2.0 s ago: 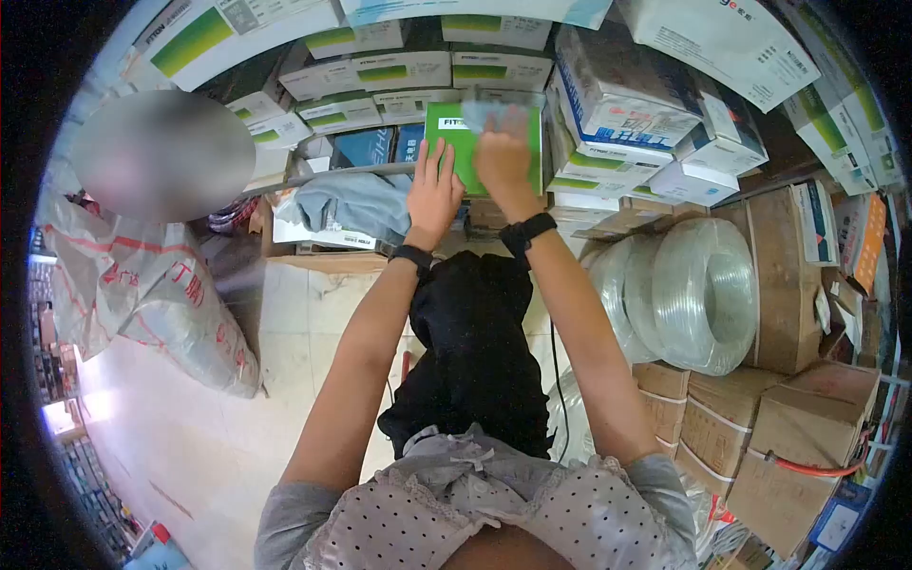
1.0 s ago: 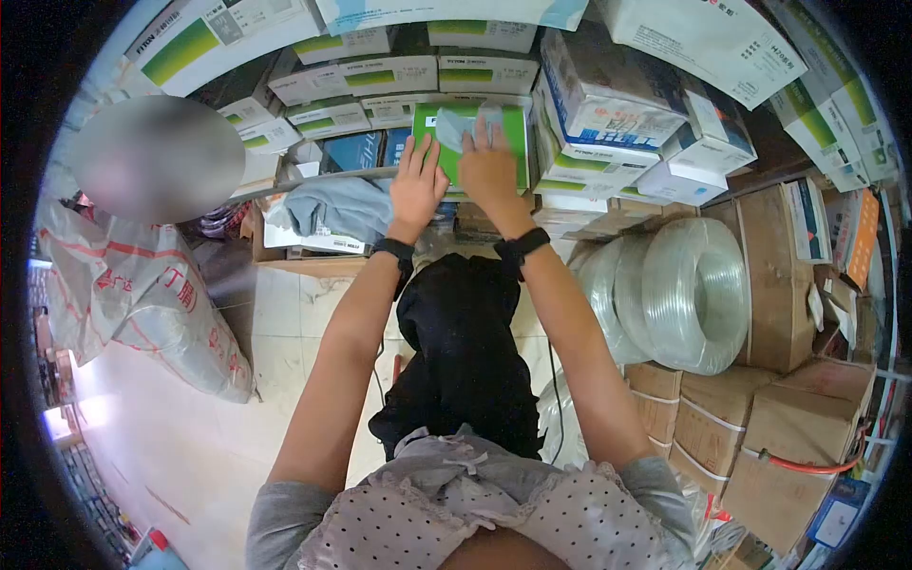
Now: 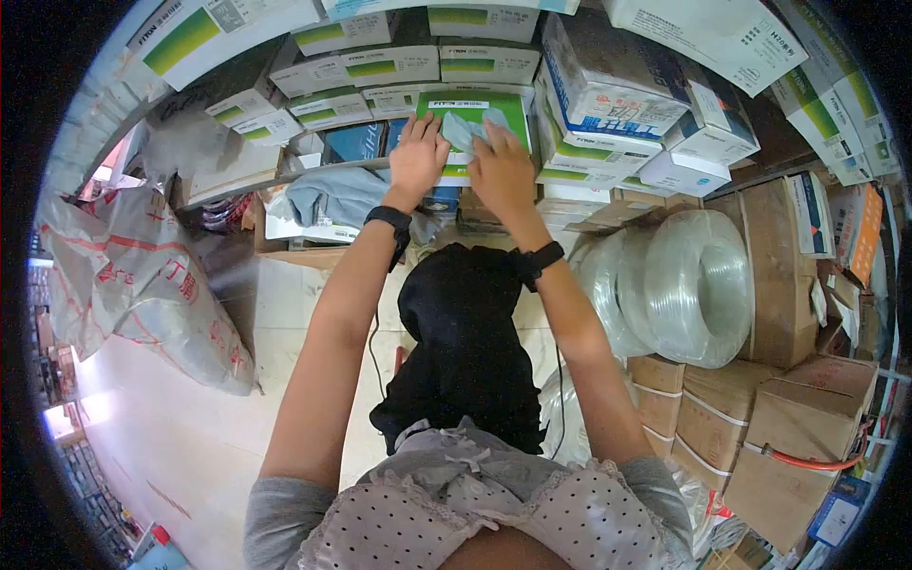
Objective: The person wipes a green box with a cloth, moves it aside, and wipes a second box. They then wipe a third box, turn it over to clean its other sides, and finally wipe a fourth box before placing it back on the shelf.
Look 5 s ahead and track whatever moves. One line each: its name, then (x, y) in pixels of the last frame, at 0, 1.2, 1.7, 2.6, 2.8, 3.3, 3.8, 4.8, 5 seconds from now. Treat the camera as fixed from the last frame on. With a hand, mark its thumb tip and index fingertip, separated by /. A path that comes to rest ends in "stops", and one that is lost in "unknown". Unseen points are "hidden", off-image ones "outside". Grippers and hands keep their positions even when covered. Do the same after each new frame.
light blue cloth: (467, 131) (485, 129) (442, 130) (491, 137) (461, 134) (459, 142) (497, 139) (477, 178) (430, 176)
left hand: (440, 138)/(438, 120) (427, 118)/(432, 116) (429, 115)/(425, 119) stops
right hand: (479, 158)/(480, 138) (502, 163)/(496, 136) (431, 158)/(427, 137) (500, 165)/(491, 135) (470, 162)/(460, 138) (484, 168)/(464, 144) (514, 169)/(497, 140) (508, 199)/(491, 182) (452, 191)/(436, 176)

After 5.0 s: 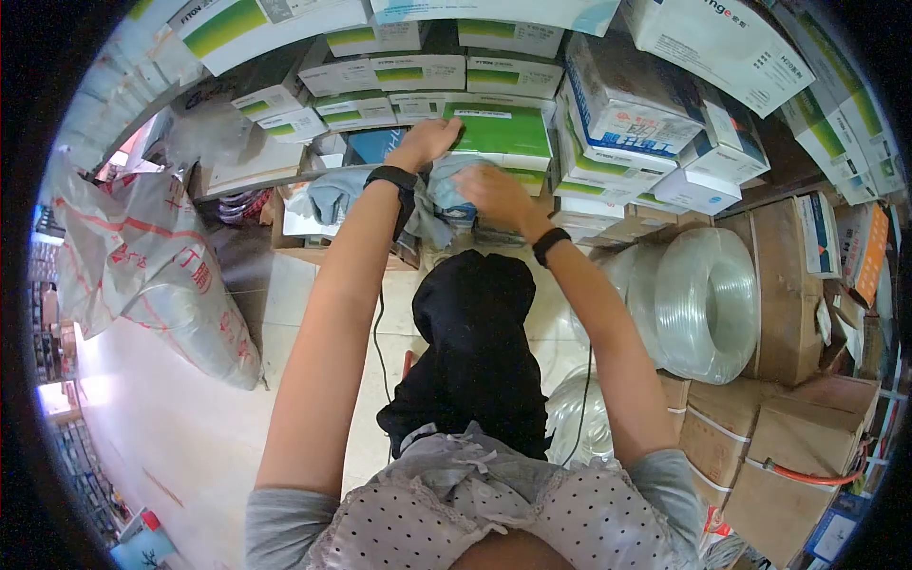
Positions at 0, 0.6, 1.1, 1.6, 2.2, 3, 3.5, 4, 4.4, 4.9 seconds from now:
light blue cloth: (453, 182) (490, 183) (438, 183) (504, 159) (466, 144) (494, 125) (531, 112) (533, 115) (532, 118) (519, 114)
green and white box: (494, 145) (494, 145) (494, 144) (491, 144) (493, 145) (494, 146) (492, 145) (492, 143) (490, 144) (475, 137)
left hand: (459, 119)/(448, 131) (458, 122)/(449, 131) (458, 123)/(451, 130) (455, 120)/(448, 128) (455, 119)/(448, 129) (455, 120)/(446, 130) (465, 139)/(459, 125) (460, 151)/(459, 129) (460, 153)/(458, 130) (434, 150)/(431, 126)
right hand: (474, 198)/(459, 183) (519, 204)/(503, 190) (447, 196)/(435, 188) (532, 169)/(520, 152) (473, 149)/(468, 136) (488, 143)/(484, 135) (529, 133)/(536, 127) (537, 139)/(542, 125) (534, 132)/(544, 124) (523, 112)/(533, 99)

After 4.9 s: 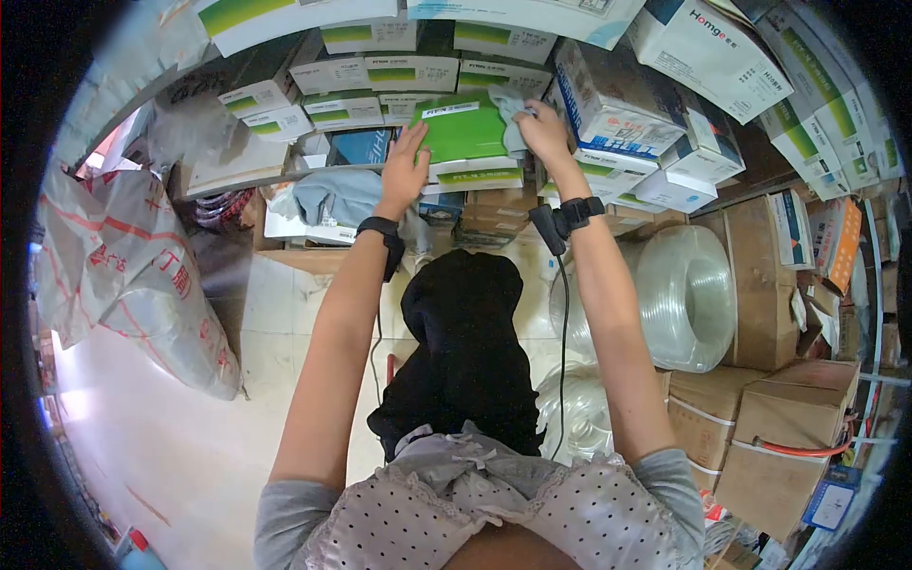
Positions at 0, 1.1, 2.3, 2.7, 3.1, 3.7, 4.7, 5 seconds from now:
light blue cloth: (512, 117) (367, 115) (383, 99) (406, 72) (388, 81) (385, 82) (389, 96) (388, 95)
green and white box: (467, 138) (402, 147) stops
left hand: (426, 150)/(424, 126) (358, 112)/(367, 114) (360, 116)/(361, 117) (359, 119)/(360, 111) (359, 112)/(359, 106) (359, 120)/(358, 114) (362, 102)/(364, 103) (359, 120)/(359, 115)
right hand: (517, 115)/(524, 103) (368, 115)/(373, 98) (390, 127)/(386, 112) (392, 92)/(386, 72) (394, 110)/(387, 90) (392, 107)/(388, 89) (391, 126)/(391, 108) (390, 119)/(380, 99)

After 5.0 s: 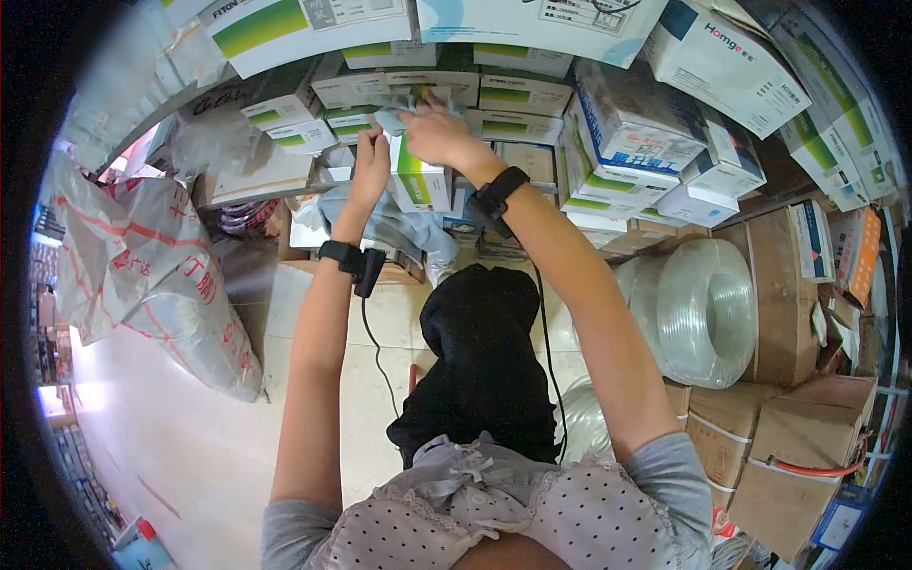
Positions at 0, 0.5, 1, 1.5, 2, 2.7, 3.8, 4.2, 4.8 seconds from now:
light blue cloth: (409, 113) (411, 102) (402, 120) (410, 94) (407, 122) (409, 97) (404, 114) (401, 111) (417, 129)
left hand: (381, 137)/(381, 131) (381, 135)/(382, 131) (382, 129)/(382, 127) (381, 157)/(380, 150) (381, 127)/(382, 125) (380, 156)/(381, 149) (381, 155)/(380, 147) (381, 140)/(380, 136) (390, 126)/(387, 122)
right hand: (412, 136)/(402, 116) (412, 133)/(405, 111) (412, 148)/(409, 129) (419, 120)/(415, 100) (408, 153)/(404, 128) (418, 118)/(413, 97) (406, 134)/(398, 112) (408, 135)/(399, 114) (438, 158)/(426, 135)

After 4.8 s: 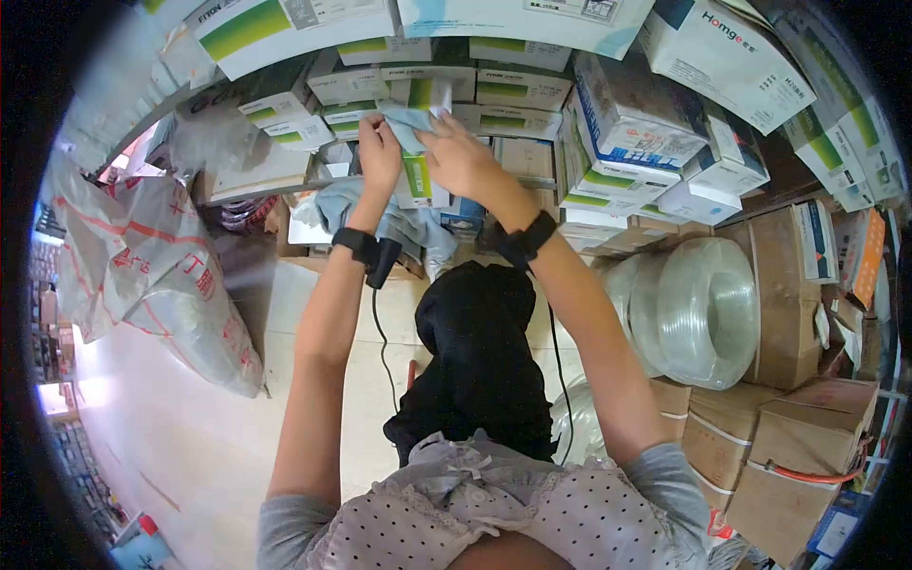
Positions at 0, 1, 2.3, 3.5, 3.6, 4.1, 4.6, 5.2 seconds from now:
light blue cloth: (410, 125) (551, 163) (442, 72) (539, 121) (519, 119) (474, 120) (541, 144) (487, 141)
green and white box: (422, 157) (505, 152) (508, 203) stops
green and white box: (383, 50) hidden (379, 77) (490, 135) (488, 131) (501, 135) (502, 134) (514, 137)
left hand: (384, 122)/(381, 118) (544, 151)/(549, 146) (373, 76)/(344, 61) (470, 168)/(433, 143) (463, 170)/(430, 143) (451, 133)/(442, 109) (541, 168)/(541, 119) (466, 132)/(460, 112)
right hand: (431, 154)/(420, 131) (535, 183)/(541, 182) (430, 67)/(444, 50) (524, 153)/(529, 116) (497, 140)/(496, 116) (483, 153)/(479, 127) (534, 186)/(573, 144) (535, 151)/(544, 130)

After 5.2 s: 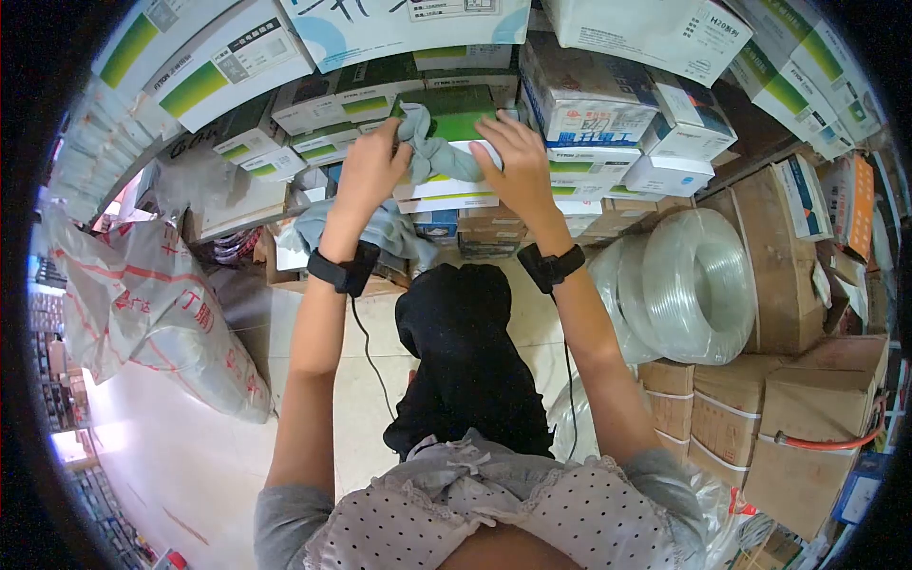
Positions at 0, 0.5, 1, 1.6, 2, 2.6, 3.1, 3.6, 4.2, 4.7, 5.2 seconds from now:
light blue cloth: (430, 148) (436, 141) (456, 146) (419, 181) (408, 172) (402, 178) (423, 164) (458, 163) (443, 168) (471, 166) (464, 164)
left hand: (408, 144)/(401, 125) (443, 121)/(448, 108) (477, 119)/(485, 108) (389, 173)/(400, 150) (389, 125)/(393, 111) (379, 151)/(402, 147) (436, 164)/(413, 131) (466, 159)/(465, 140) (437, 178)/(447, 125) (462, 142)/(476, 119) (452, 113)/(466, 106)
right hand: (477, 150)/(482, 128) (469, 165)/(479, 148) (458, 173)/(478, 155) (466, 156)/(483, 138) (466, 150)/(483, 133) (469, 148)/(486, 137) (472, 145)/(486, 132) (486, 148)/(486, 133) (506, 130)/(489, 135) (510, 137)/(517, 109) (446, 159)/(462, 115)

